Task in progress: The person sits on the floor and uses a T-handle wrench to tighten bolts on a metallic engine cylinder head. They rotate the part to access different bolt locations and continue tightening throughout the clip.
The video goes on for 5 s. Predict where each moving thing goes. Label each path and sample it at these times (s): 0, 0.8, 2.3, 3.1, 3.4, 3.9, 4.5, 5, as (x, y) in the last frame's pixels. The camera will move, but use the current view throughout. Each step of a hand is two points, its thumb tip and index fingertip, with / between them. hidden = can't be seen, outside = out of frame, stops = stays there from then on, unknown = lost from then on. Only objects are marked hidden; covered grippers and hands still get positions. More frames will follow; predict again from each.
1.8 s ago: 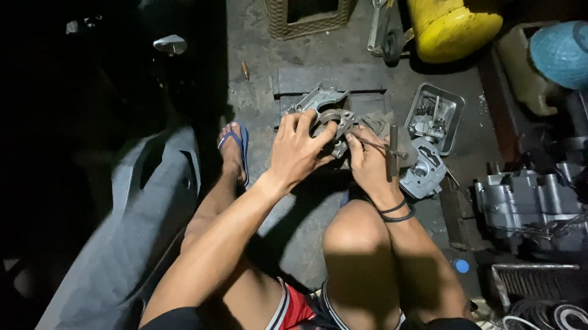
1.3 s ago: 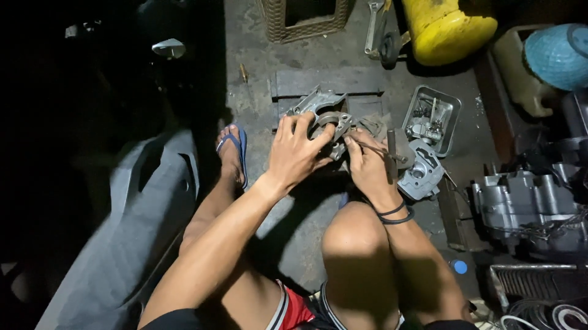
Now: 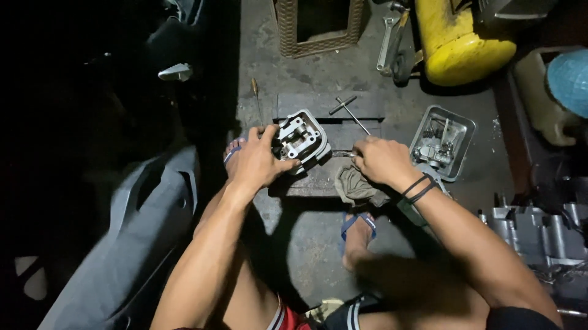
silver engine cylinder head: (300, 142) (315, 149) (310, 145) (309, 148) (306, 149) (306, 148) stops
small slim metal hand tool: (347, 153) (347, 173) (336, 161) (336, 159) (335, 159) (332, 158) (329, 156) (327, 154)
left hand: (291, 166)/(276, 133) (309, 179)/(319, 152) (320, 179)/(322, 149) (317, 179)/(318, 150) (316, 178)/(316, 150) (313, 178)/(314, 149) (309, 177)/(308, 143) (310, 174)/(308, 143)
right hand: (360, 159)/(362, 152) (362, 180)/(358, 174) (343, 168)/(341, 166) (348, 167)/(342, 158) (342, 166)/(338, 162) (342, 168)/(346, 165) (342, 159)/(344, 162) (332, 157)/(340, 164)

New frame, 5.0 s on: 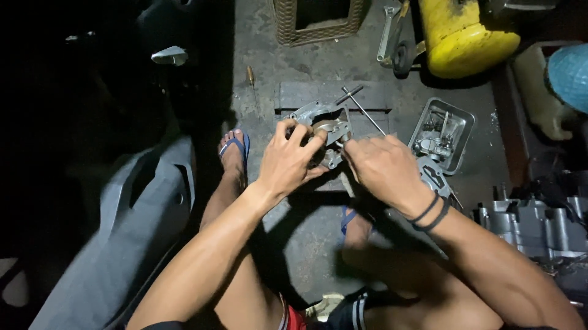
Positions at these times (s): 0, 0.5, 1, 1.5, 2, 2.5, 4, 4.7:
left hand: (322, 167)/(322, 134) (321, 169)/(323, 135) (321, 165)/(323, 134) (321, 167)/(325, 135) (330, 166)/(332, 138) (333, 168)/(335, 141) (340, 159)/(334, 140) (334, 162)/(332, 134)
right hand: (348, 150)/(356, 157) (353, 149)/(359, 157) (361, 148)/(358, 154) (364, 148)/(363, 153) (363, 150)/(369, 158) (369, 152)/(372, 157) (364, 157)/(373, 162) (357, 157)/(368, 160)

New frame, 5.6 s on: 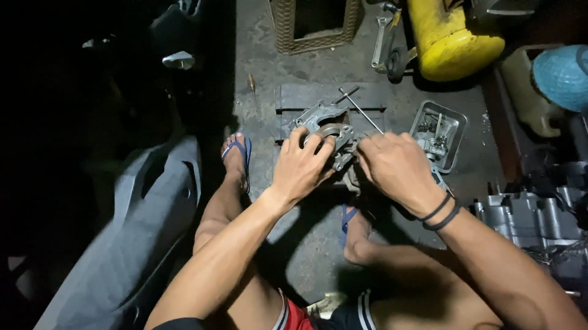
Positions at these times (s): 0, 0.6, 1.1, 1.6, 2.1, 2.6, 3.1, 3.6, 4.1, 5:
small slim metal hand tool: hidden hidden hidden hidden hidden hidden (349, 155) hidden hidden (380, 147)
right hand: (359, 153)/(370, 155) (353, 157)/(362, 159) (360, 153)/(359, 154) (365, 157)/(364, 154) (367, 150)/(363, 151) (356, 151)/(354, 153) (351, 159)/(352, 158) (350, 153)/(359, 159) (358, 153)/(360, 154) (382, 145)/(388, 140)

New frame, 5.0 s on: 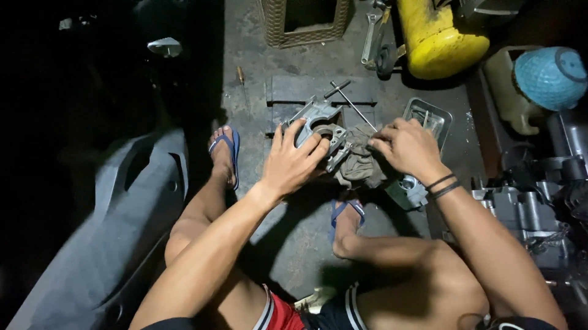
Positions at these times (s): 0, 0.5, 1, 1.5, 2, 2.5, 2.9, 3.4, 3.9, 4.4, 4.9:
T-handle wrench: (354, 107) (353, 102) (386, 85) (386, 171) (373, 174) (379, 172) (373, 173) (381, 174) (375, 172) stops
left hand: (323, 165)/(325, 139) (333, 163)/(321, 140) (323, 165)/(322, 132) (329, 166)/(325, 143) (329, 163)/(326, 138) (325, 165)/(327, 138) (327, 164)/(326, 139) (331, 161)/(327, 139) (328, 164)/(327, 138) (333, 159)/(327, 140) (326, 163)/(327, 138)
right hand: (375, 143)/(381, 138) (364, 111)/(373, 106) (388, 82)/(391, 79) (359, 163)/(362, 160) (353, 160)/(353, 157) (357, 158)/(358, 156) (349, 160)/(351, 158) (359, 158)/(358, 163) (353, 154)/(352, 160) (354, 156)/(350, 160) (351, 158)/(350, 160)

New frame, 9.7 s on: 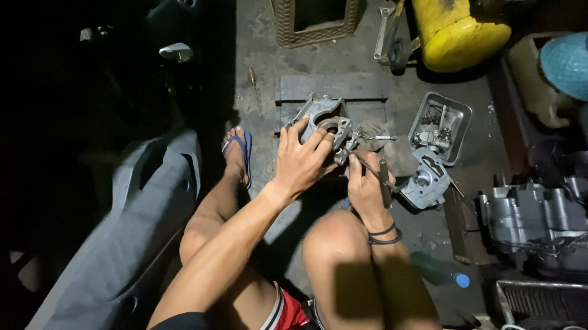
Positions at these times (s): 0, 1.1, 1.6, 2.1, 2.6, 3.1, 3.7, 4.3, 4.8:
silver engine cylinder head: (323, 129) (317, 126) (309, 128) (305, 130) (305, 129) (320, 148) (323, 147) (332, 157) (334, 159)
T-handle wrench: (373, 171) (411, 134) (358, 109) (362, 107) stops
small slim metal hand tool: (382, 138) (382, 138) (381, 138) (381, 138) (380, 128) (385, 119) (378, 167) (371, 173) (367, 172)
left hand: (332, 160)/(330, 136) (327, 160)/(321, 128) (317, 148)/(290, 124) (294, 126)/(281, 115) (300, 162)/(288, 105) (329, 187)/(300, 132) (336, 173)/(312, 131) (322, 172)/(317, 124) (316, 170)/(317, 128)
right hand: (353, 152)/(350, 155) (408, 123)/(409, 127) (383, 129)/(391, 115) (387, 144)/(391, 131) (390, 129)/(389, 122) (398, 129)/(398, 122) (386, 174)/(392, 173) (385, 179)/(387, 175) (371, 173)/(378, 170)

